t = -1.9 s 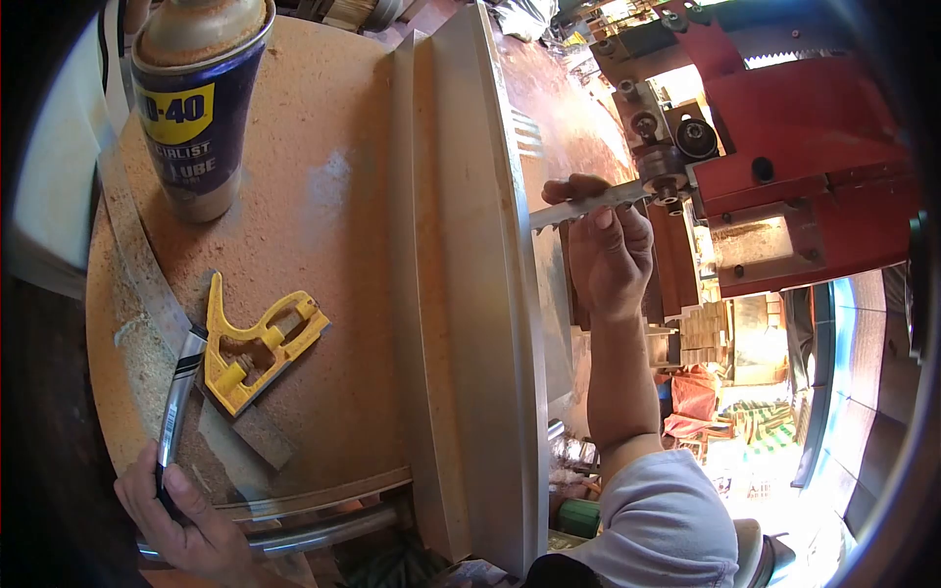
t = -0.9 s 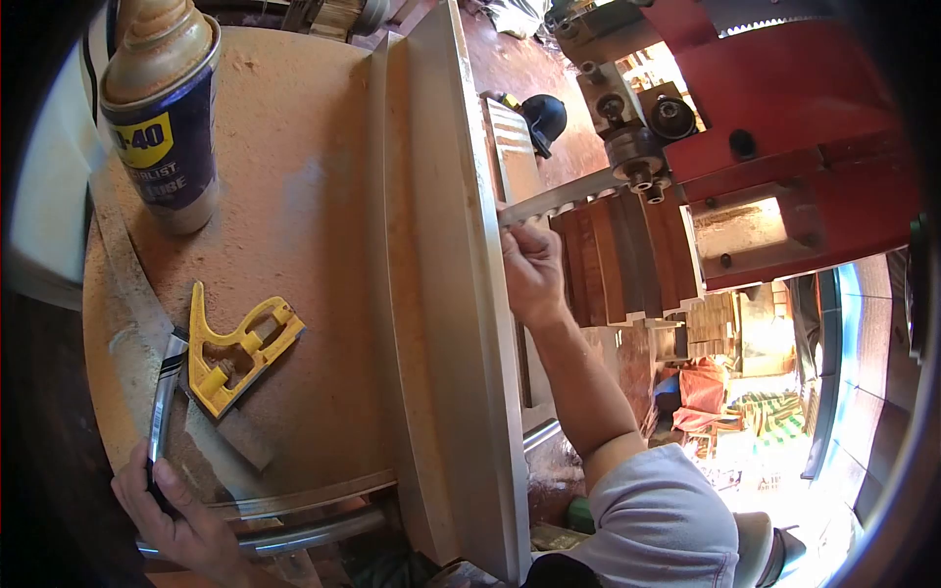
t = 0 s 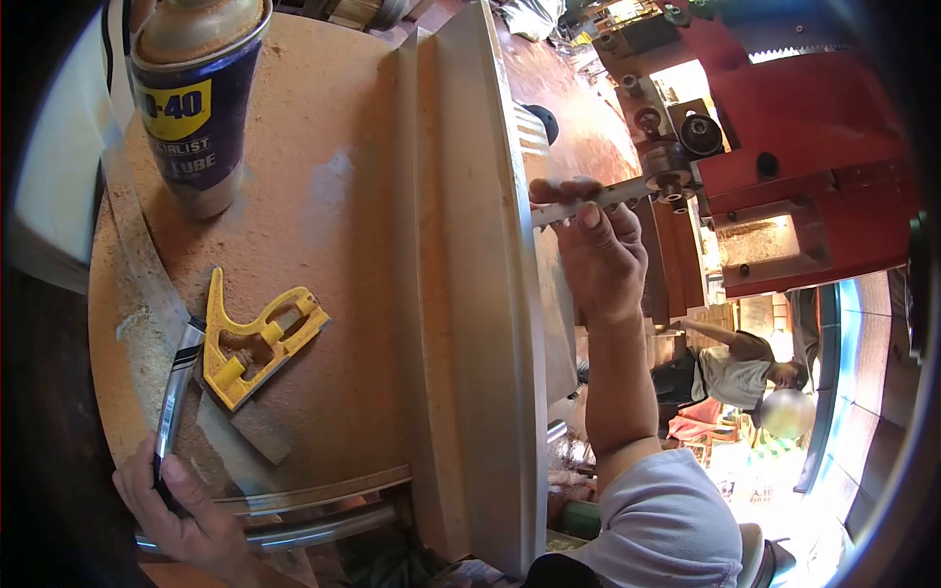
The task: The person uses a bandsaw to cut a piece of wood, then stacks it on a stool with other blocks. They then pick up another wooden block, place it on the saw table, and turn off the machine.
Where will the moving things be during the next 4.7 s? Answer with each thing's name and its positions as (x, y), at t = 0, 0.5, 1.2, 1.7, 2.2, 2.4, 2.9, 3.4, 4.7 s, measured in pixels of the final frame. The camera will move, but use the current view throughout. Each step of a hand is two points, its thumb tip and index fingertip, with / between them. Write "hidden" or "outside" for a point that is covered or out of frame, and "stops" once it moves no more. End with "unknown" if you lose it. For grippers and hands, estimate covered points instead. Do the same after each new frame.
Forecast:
toothed bandsaw blade: (588, 203) (581, 205) (584, 203) (587, 208) (585, 206) (584, 206) (528, 209) (581, 206) hidden
left hand: (164, 461)/(147, 438) (165, 458)/(148, 436) (163, 462)/(148, 437) (162, 462)/(146, 437) (162, 458)/(147, 434) (161, 459)/(147, 437) (169, 461)/(152, 443) (172, 462)/(156, 450) (172, 461)/(160, 452)
right hand: (593, 211)/(561, 183) (472, 260)/(467, 229) (581, 202)/(585, 224) (486, 243)/(498, 243) (558, 215)/(567, 238) (594, 186)/(589, 214) (501, 231)/(513, 244) (598, 221)/(614, 227) (594, 206)/(603, 218)

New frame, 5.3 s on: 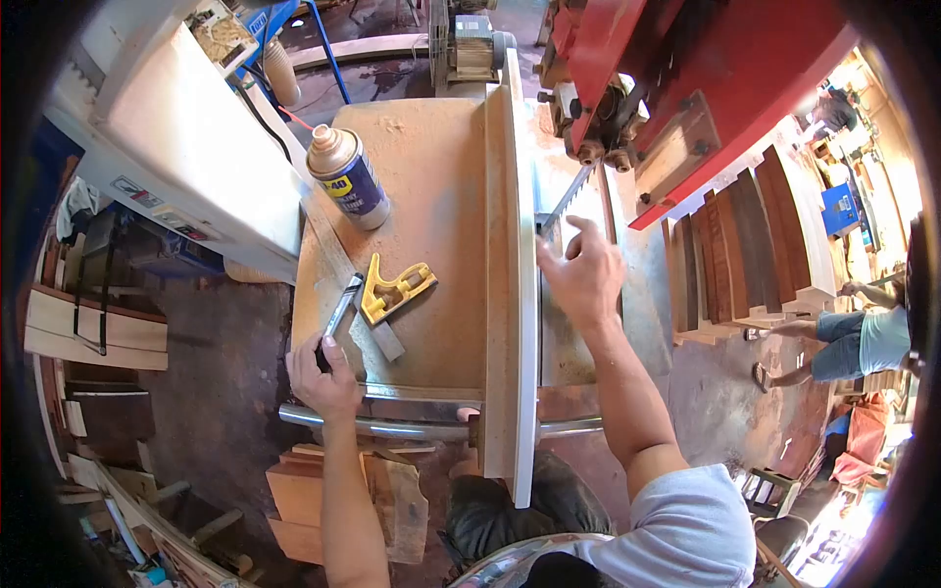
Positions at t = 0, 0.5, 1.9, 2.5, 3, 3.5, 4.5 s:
right hand: (542, 242)/(569, 233) (579, 171)/(587, 185) (582, 180)/(580, 166) (564, 196)/(564, 187) (534, 246)/(548, 208) (564, 199)/(563, 186) (577, 204)/(571, 186)

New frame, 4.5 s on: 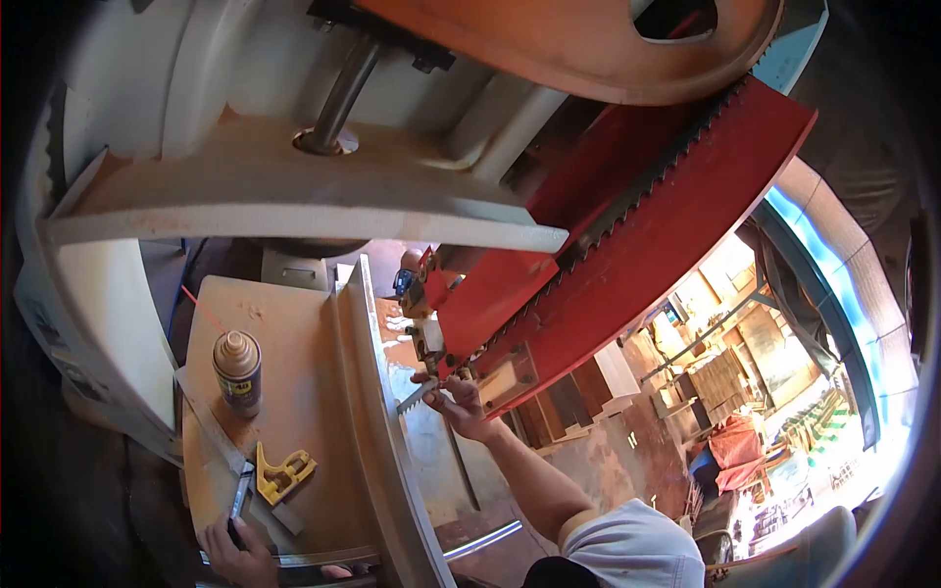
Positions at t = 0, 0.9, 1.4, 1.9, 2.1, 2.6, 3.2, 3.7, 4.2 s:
orange spoked bandsaw wheel: (573, 29) (515, 35) (531, 58) (514, 46) (528, 55) (533, 64) (506, 59) outside outside
right hand: (425, 396)/(417, 382) (419, 424)/(420, 385) (427, 393)/(427, 379) (400, 428)/(398, 392) (408, 426)/(407, 390) (430, 397)/(434, 374) (406, 413)/(403, 397) (415, 435)/(421, 402) (434, 428)/(430, 391)

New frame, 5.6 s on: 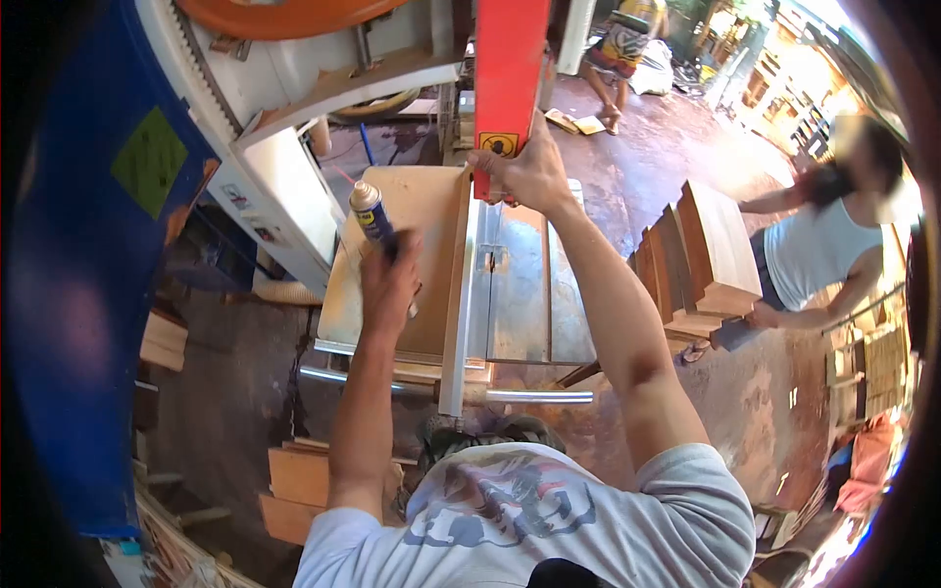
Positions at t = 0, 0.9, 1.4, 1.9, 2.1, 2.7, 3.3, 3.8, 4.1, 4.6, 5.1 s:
black and silver pen-like tool: (391, 247) (445, 186) stops
left hand: (418, 234)/(416, 245) (471, 183)/(469, 177) (469, 181)/(470, 187) (465, 175)/(468, 176) (468, 175)/(471, 179) (464, 181)/(464, 185) (474, 177)/(472, 176) (471, 178)/(466, 169) (469, 179)/(468, 186) (476, 179)/(476, 172) (470, 178)/(471, 176)

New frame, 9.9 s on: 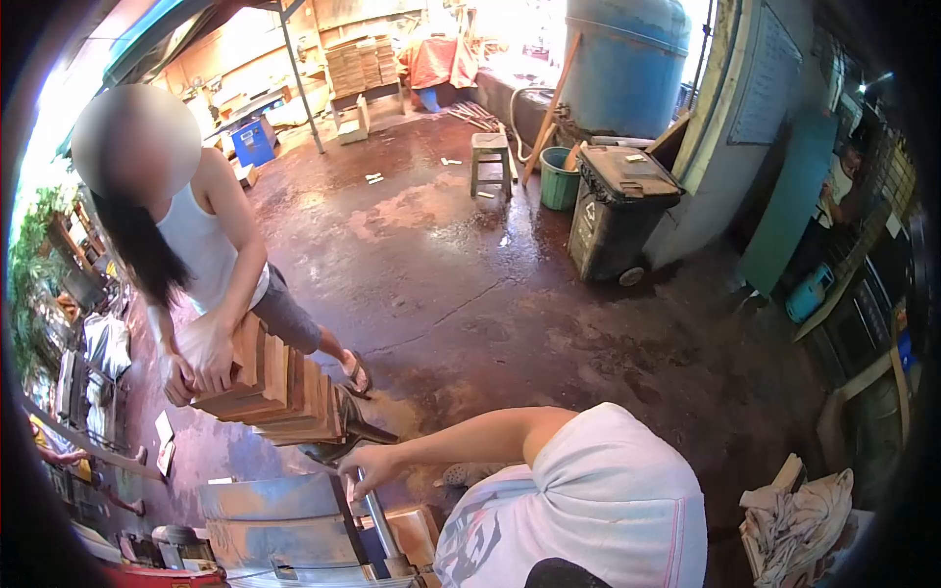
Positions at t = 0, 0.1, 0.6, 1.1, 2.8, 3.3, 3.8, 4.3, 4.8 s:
left hand: (198, 553)/(189, 558) (200, 545)/(190, 550) outside unknown
right hand: (361, 499)/(342, 475) (371, 494)/(356, 474) (260, 519)/(238, 508) unknown

